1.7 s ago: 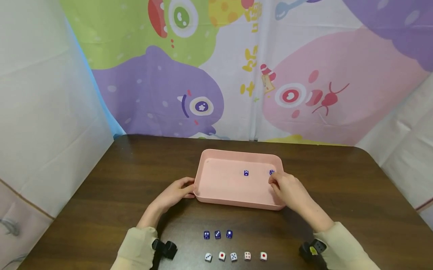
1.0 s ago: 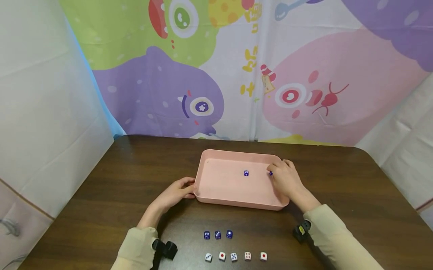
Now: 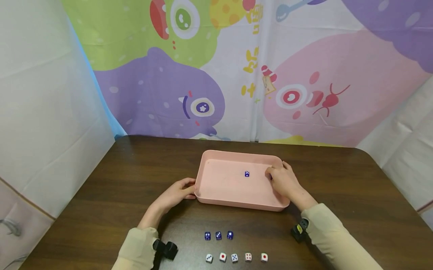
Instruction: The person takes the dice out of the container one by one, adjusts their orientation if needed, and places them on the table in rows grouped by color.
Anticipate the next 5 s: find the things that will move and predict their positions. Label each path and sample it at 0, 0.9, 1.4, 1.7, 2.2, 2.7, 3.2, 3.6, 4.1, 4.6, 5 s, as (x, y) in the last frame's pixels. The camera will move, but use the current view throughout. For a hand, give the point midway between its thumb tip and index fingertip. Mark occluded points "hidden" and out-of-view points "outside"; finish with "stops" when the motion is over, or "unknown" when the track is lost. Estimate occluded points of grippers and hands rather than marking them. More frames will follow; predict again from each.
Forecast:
blue die with white pips: (271, 176) (265, 186) (258, 194) (254, 199) (248, 210) (244, 226) (244, 234) stops
right hand: (264, 174) (258, 183) (251, 189) (247, 194) (242, 208) (239, 224) (239, 229) (239, 230) (238, 230) (237, 224) (239, 203)

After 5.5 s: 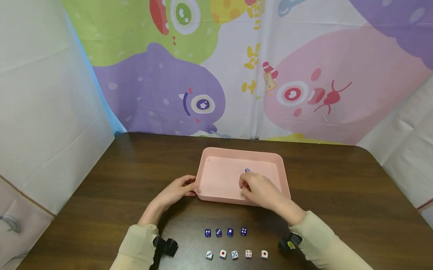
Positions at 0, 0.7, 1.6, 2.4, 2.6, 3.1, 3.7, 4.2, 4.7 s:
blue die with white pips: (247, 171) (247, 173) (247, 175) (251, 181) (253, 184) (255, 189) (258, 196) (260, 199) (258, 216)
right hand: (240, 185) (241, 173) (241, 174) (246, 182) (247, 185) (248, 187) (250, 193) (252, 196) (252, 212)

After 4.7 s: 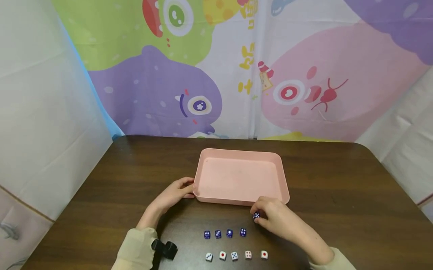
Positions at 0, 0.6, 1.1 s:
blue die with white pips: (256, 216) (259, 230) (258, 232)
right hand: (250, 212) (253, 225) (253, 228)

